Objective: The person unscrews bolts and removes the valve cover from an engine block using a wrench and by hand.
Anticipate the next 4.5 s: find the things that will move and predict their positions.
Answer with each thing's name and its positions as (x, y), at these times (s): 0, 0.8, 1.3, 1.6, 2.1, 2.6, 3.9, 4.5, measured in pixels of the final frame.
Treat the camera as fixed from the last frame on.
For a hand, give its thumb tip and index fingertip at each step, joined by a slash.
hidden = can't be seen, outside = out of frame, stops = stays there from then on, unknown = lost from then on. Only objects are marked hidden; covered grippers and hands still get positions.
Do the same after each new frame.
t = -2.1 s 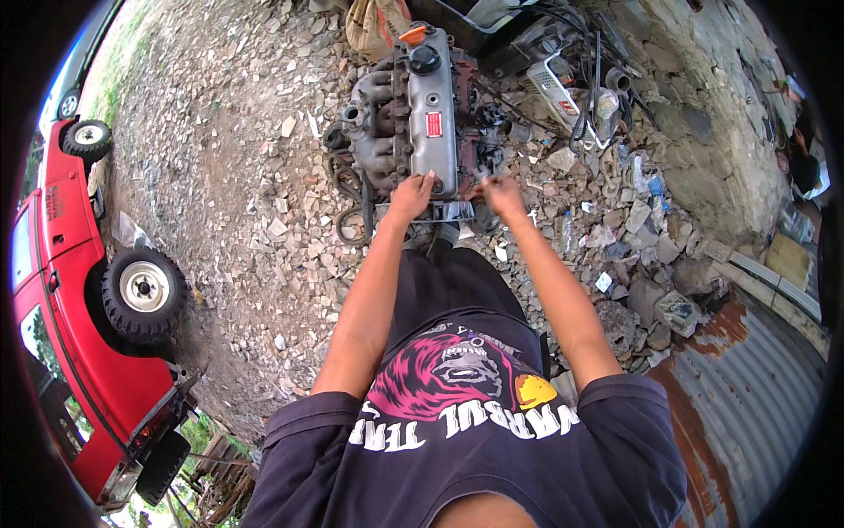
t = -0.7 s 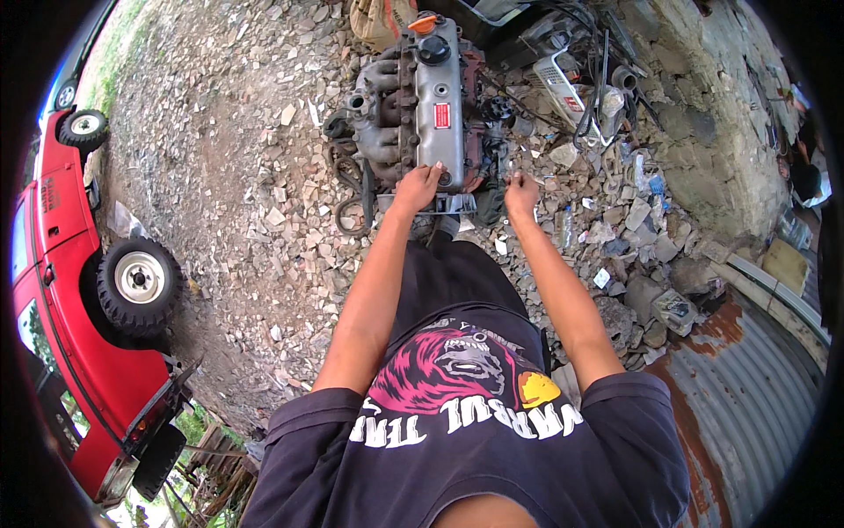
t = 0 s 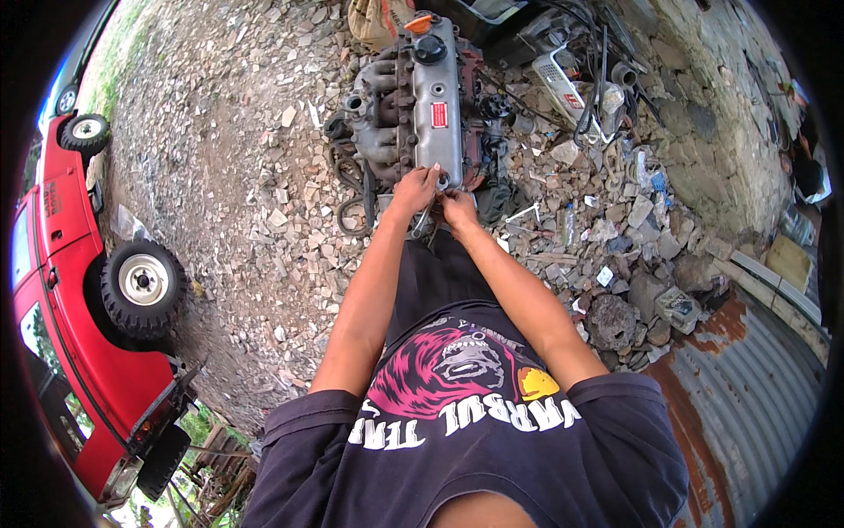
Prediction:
silver combination wrench: (446, 201) (447, 217) (459, 212) (454, 209) (452, 214) (476, 201) (449, 177) (495, 221)
dark valve cover nut: (443, 178) (443, 178) (443, 178) (443, 178) (443, 178) (443, 178) (435, 179) (402, 196)
left hand: (436, 166)/(439, 173) (437, 164)/(442, 173) (434, 164)/(436, 173) (434, 168)/(436, 178) (436, 167)/(437, 164) (434, 158)/(430, 158) (404, 183)/(418, 184) (403, 179)/(405, 181)
right hand: (435, 191)/(435, 197) (442, 200)/(439, 204) (457, 192)/(455, 197) (451, 188)/(450, 196) (450, 188)/(451, 194) (477, 188)/(477, 194) (427, 189)/(445, 169) (483, 227)/(492, 234)

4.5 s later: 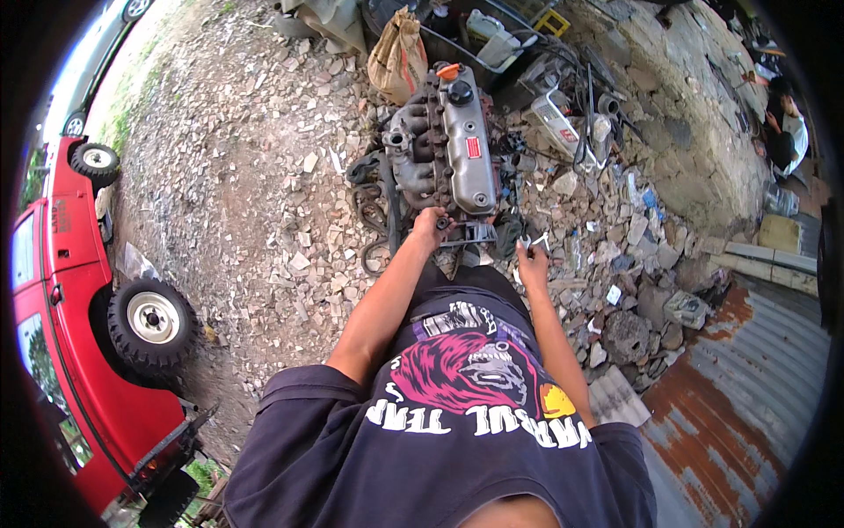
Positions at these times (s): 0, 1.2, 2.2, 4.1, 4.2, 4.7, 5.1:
silver combination wrench: (526, 238) (491, 311) (494, 290) (643, 247) (653, 226) (622, 129) (596, 77)
dark valve cover nut: (443, 222) (428, 182) hidden hidden hidden hidden hidden
left hand: (443, 207)/(444, 208) (428, 191)/(426, 172) (449, 213)/(451, 194) (635, 223)/(631, 220) (642, 207)/(639, 203) (605, 117)/(602, 121) (579, 63)/(575, 65)
right hand: (517, 243)/(523, 250) (483, 306)/(491, 312) (484, 287)/(485, 291) (647, 261)/(649, 253) (657, 241)/(659, 232) (633, 138)/(631, 130) (601, 83)/(596, 72)

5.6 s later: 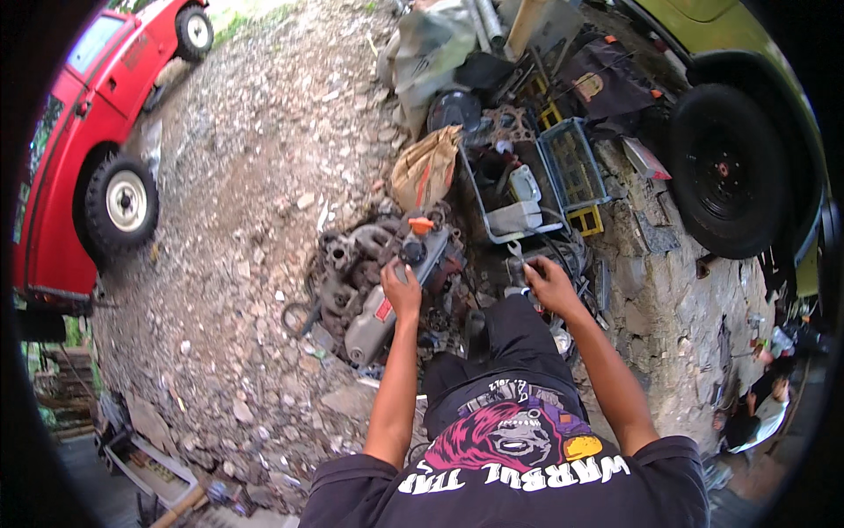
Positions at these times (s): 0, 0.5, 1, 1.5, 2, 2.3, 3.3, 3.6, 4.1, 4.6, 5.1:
silver combination wrench: (525, 265) (452, 265) (433, 274) (456, 247) (459, 244) (436, 266) (425, 264) (452, 247) (451, 268) (431, 268) (456, 240)
left hand: (408, 268)/(400, 262) (388, 270)/(385, 273) (380, 278)/(380, 288) stops
right hand: (525, 270)/(525, 272) (450, 256)/(447, 263) (432, 261)/(431, 268) (453, 245)/(451, 245) (458, 240)/(459, 247) (436, 258)/(434, 268) (437, 246)/(430, 252) (448, 245)/(447, 247) (447, 253)/(446, 261) (437, 247)/(432, 256) (450, 239)/(451, 239)

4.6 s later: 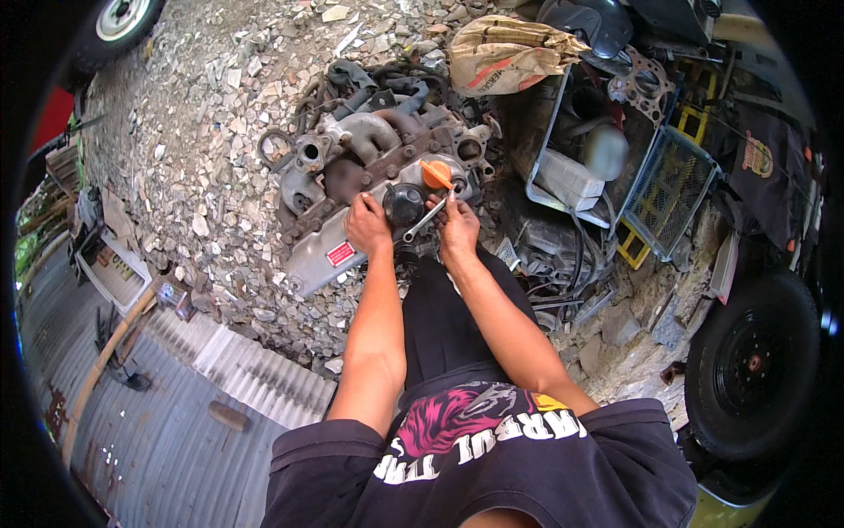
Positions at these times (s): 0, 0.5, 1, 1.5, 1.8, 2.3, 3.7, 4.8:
silver combination wrench: (430, 214) (483, 196) (452, 228) (466, 199) (488, 169) (450, 225) (452, 223) (482, 217)
right hand: (453, 193)/(442, 196) (477, 191)/(478, 187) (460, 209)/(454, 213) (462, 194)/(458, 198) (475, 180)/(476, 172) (459, 205)/(454, 210) (463, 197)/(457, 204) (482, 209)/(479, 210)

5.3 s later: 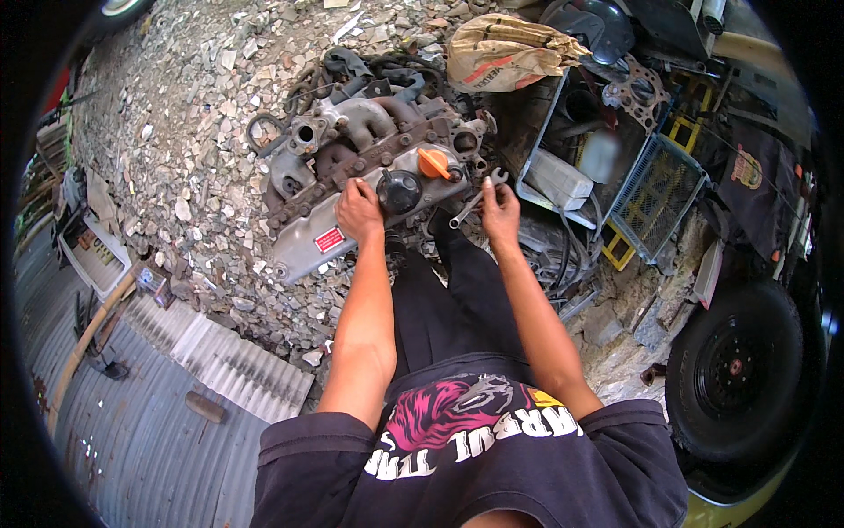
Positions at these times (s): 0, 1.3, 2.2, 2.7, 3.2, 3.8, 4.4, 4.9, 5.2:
silver combination wrench: (477, 198) (461, 146) (461, 149) (495, 155) (483, 190) (455, 147) (472, 131) (468, 184) (468, 181)
right hand: (486, 182)/(482, 192) (456, 121)/(460, 123) (459, 121)/(465, 122) (514, 134)/(503, 143) (510, 197)/(500, 195) (441, 120)/(452, 114) (452, 133)/(463, 135) (456, 186)/(465, 173) (464, 180)/(469, 165)

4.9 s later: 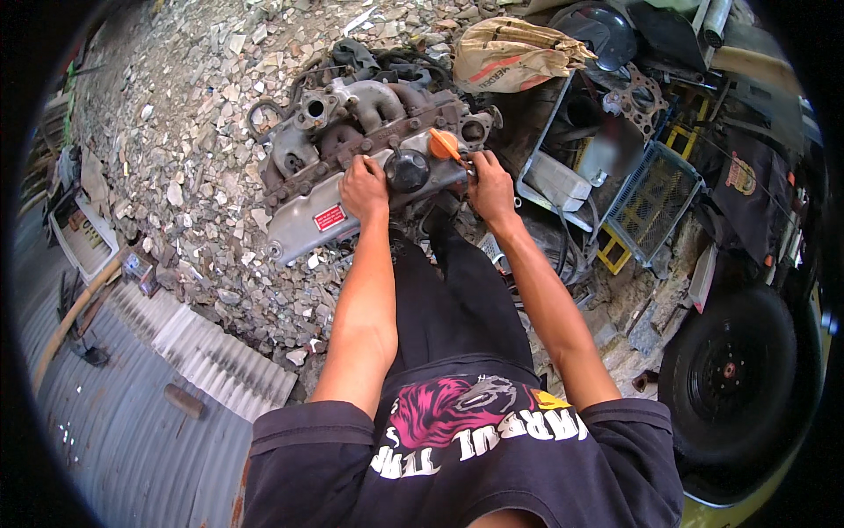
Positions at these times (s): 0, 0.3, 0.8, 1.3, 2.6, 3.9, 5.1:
right hand: (463, 172)/(473, 160) (471, 167)/(476, 153) (472, 156)/(479, 148) stops

